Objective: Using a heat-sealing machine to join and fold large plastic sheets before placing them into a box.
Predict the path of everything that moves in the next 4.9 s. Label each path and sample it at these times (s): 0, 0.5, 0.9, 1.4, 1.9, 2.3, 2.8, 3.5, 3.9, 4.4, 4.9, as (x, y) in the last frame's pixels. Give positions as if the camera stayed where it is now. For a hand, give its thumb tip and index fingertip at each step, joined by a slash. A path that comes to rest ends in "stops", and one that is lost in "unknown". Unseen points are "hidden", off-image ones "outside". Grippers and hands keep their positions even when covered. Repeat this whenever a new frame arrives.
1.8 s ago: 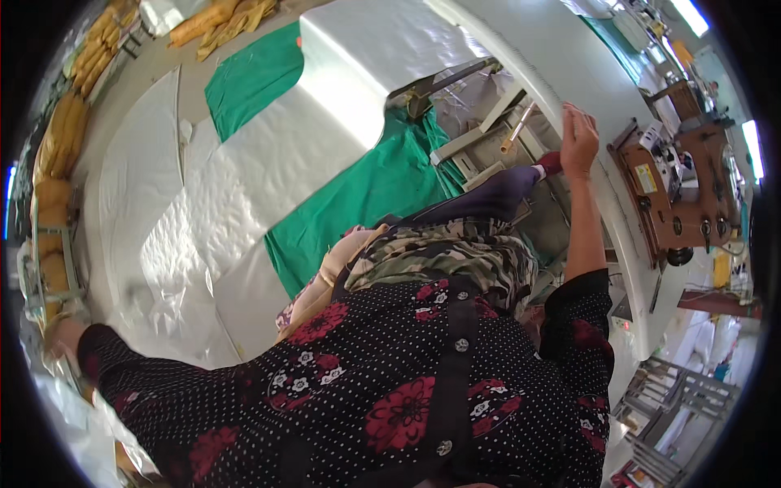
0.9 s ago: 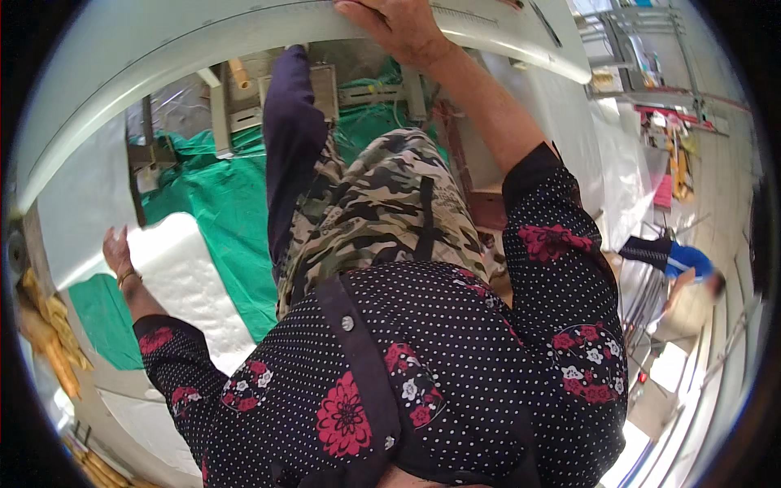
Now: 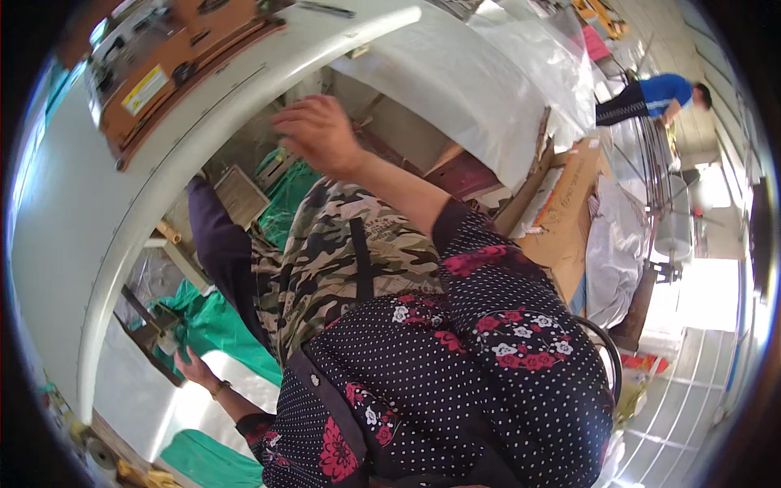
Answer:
translucent plastic sheet: (458, 85) (458, 85) (458, 85) (457, 83) (457, 73) (445, 75) (442, 68) (446, 73) (452, 79) (452, 81) (465, 80)
left hand: (186, 347)/(177, 350) (192, 348)/(184, 353) (194, 347)/(185, 351) (194, 345)/(190, 350) (200, 343)/(196, 345) (209, 347)/(207, 348) (212, 349)/(208, 351) (216, 351)/(212, 352) stops
right hand: (285, 143)/(281, 133) (528, 161)/(536, 158) (471, 143)/(482, 124) (446, 124)/(449, 118) (440, 126)/(441, 121) (444, 124)/(445, 113) (449, 124)/(446, 114) (449, 120)/(456, 115) (452, 126)/(453, 125) (455, 121)/(456, 125) (475, 99)/(479, 97)

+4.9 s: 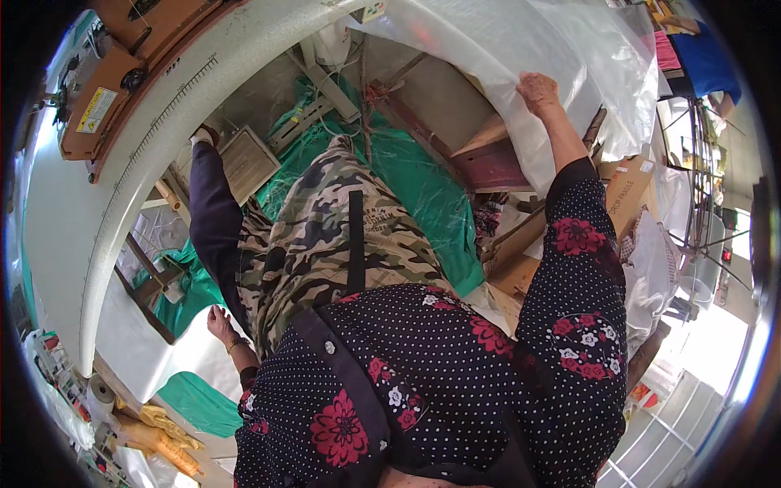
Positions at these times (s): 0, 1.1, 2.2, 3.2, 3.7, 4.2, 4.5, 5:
translucent plastic sheet: (512, 61) (501, 62) (495, 58) (493, 63) (498, 72) (475, 87) (470, 79) (478, 86)
left hand: (213, 304)/(215, 302) (219, 301)/(218, 300) (222, 302)/(223, 302) (225, 301)/(226, 301) (227, 302)/(230, 302) (224, 300)/(227, 301) (221, 299)/(224, 299) (180, 288)/(180, 282)
right hand: (520, 86)/(525, 85) (487, 127)/(497, 103) (496, 108)/(498, 110) (505, 106)/(505, 106) (495, 87)/(497, 91) (473, 118)/(480, 124) (468, 113)/(471, 115) (489, 91)/(491, 102)

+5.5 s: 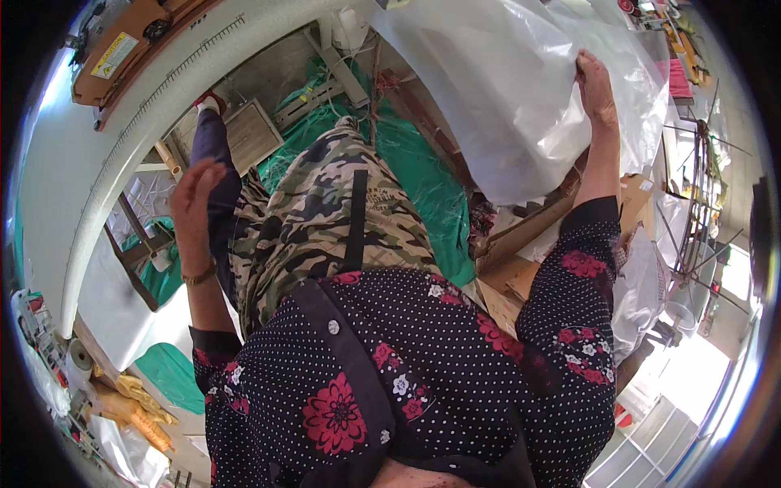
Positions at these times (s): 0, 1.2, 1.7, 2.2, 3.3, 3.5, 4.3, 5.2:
translucent plastic sheet: (506, 91) (377, 157) (356, 181) (347, 192) (243, 329) (237, 318) (257, 225) (413, 98)
left hand: (206, 172)/(212, 161) (388, 172)/(399, 159) (385, 170)/(389, 162) (381, 164)/(373, 177) (129, 280)/(127, 273) (124, 292)/(125, 286) (121, 330)/(122, 326) (337, 211)/(340, 180)
right hand: (577, 59)/(569, 66) (432, 162)/(423, 175) (426, 169)/(411, 173) (394, 173)/(399, 172) (615, 168)/(614, 169) (612, 162)/(610, 160) (621, 148)/(622, 141) (386, 148)/(373, 126)

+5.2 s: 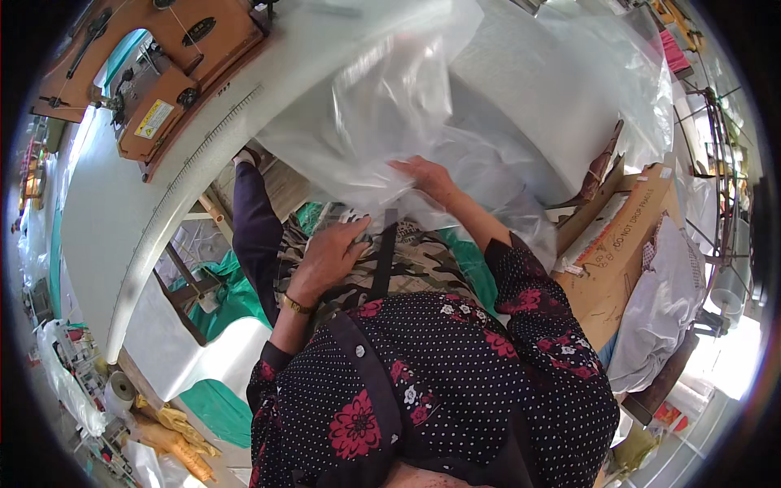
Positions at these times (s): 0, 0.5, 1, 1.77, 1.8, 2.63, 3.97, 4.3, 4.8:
translucent plastic sheet: (409, 140) (470, 186) (501, 256) stops
translucent plastic sheet: (537, 98) (537, 98) (537, 98) (510, 147) (511, 151) (481, 148) (450, 166) (453, 156) (422, 149)
left hand: (368, 247)/(368, 219) (360, 248)/(361, 215) (349, 241)/(352, 217) (352, 238)/(355, 216) (352, 237)/(356, 215) (427, 192)/(438, 196) (437, 194)/(435, 204) (430, 198)/(427, 206) (346, 226)/(343, 235)
right hand: (410, 185)/(396, 165) (462, 188)/(471, 189) (549, 197)/(551, 195) (551, 199)/(548, 196) (553, 200)/(549, 196) (486, 189)/(461, 177) (463, 216)/(466, 230) (439, 202)/(443, 196) (437, 188)/(439, 190)

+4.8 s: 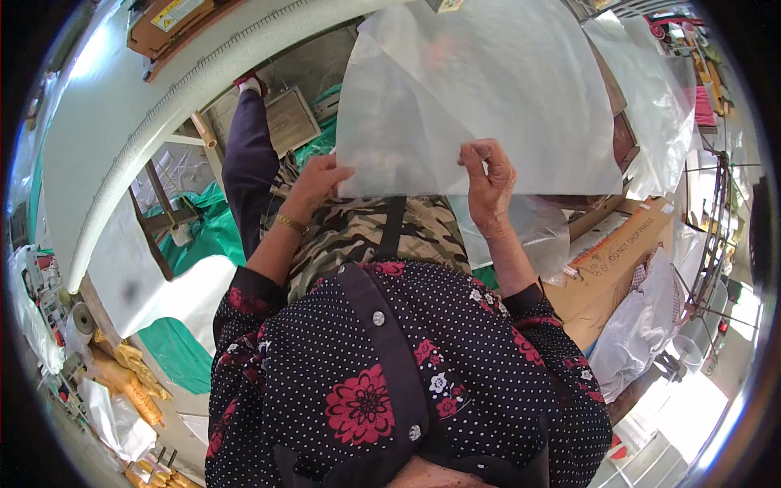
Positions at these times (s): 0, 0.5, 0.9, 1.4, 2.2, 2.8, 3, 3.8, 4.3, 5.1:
translucent plastic sheet: (476, 104) (470, 105) (471, 101) (470, 108) (472, 111) (424, 175) (412, 163) (358, 144) (301, 102) (425, 103)
left hand: (352, 172)/(346, 181) (302, 330)/(392, 224) (352, 194)/(358, 217) (366, 142)/(367, 150) (372, 120)/(353, 148) (155, 243)/(160, 233) (151, 253)/(155, 235) (125, 305)/(129, 296) (135, 216)/(119, 216) (297, 55)/(296, 33)
right hand: (466, 151)/(468, 154) (425, 181)/(430, 179) (413, 193)/(420, 190) (400, 221)/(398, 213) (403, 128)/(410, 145) (669, 206)/(665, 204) (660, 184)/(652, 175) (682, 235)/(674, 224) (574, 108)/(578, 89) (505, 162)/(510, 154)

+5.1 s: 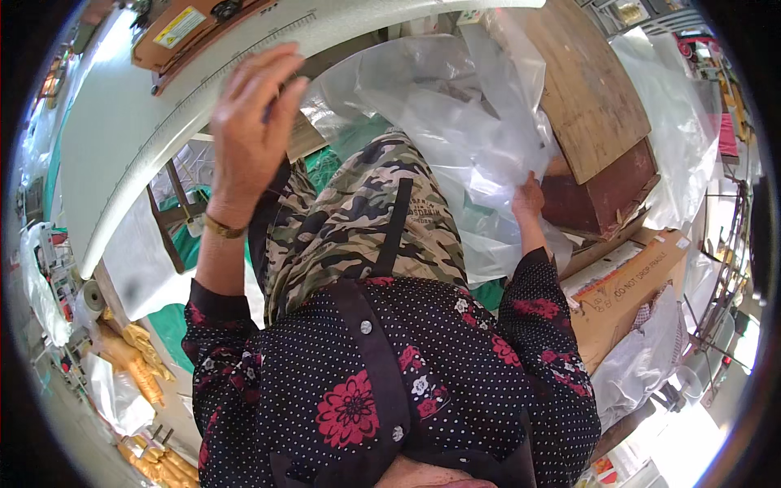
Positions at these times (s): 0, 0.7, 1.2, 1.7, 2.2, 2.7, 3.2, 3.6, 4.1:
translucent plastic sheet: (445, 116) (446, 131) (446, 144) (441, 83) (359, 149) (360, 135) (402, 124) (380, 120) (372, 131)
left hand: (297, 85)/(296, 61) (249, 33)/(253, 13) (247, 39)/(249, 21) (279, 68)/(285, 44) outside/(489, 467) (376, 233)/(364, 201) (364, 186)/(368, 184) (341, 152)/(326, 150) (366, 173)/(339, 180)
right hand: (522, 183)/(528, 175) (515, 162)/(521, 150) (434, 217)/(442, 219) (407, 125)/(409, 120) (332, 343)/(329, 326) (284, 332)/(292, 321) (284, 321)/(297, 314) (311, 284)/(307, 279) (357, 152)/(349, 168)

